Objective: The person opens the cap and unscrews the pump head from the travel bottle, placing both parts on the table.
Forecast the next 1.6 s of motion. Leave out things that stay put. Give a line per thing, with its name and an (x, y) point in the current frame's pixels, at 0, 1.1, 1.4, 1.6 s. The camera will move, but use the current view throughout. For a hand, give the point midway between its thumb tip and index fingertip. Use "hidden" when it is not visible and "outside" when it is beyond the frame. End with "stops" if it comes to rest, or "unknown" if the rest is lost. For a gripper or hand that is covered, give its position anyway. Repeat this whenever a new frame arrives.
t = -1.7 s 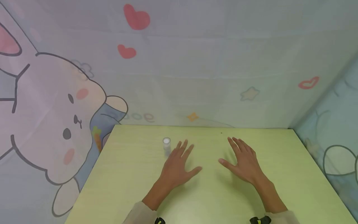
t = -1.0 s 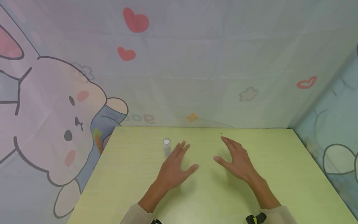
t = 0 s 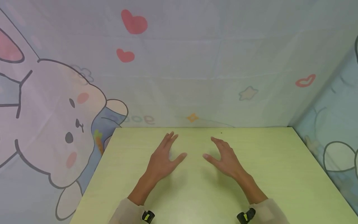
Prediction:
left hand: (180, 142) (166, 138) (164, 140) (164, 142)
right hand: (205, 144) (191, 143) (188, 142) (186, 141)

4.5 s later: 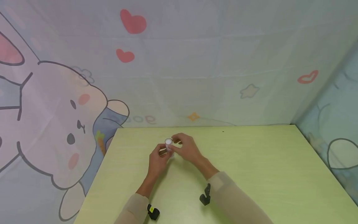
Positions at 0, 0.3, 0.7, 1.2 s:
small clear travel bottle: (169, 152) (169, 152) (171, 152) (177, 150)

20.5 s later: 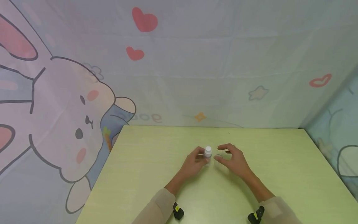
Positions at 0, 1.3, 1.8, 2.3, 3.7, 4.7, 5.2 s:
right hand: (213, 150) (205, 148) stops

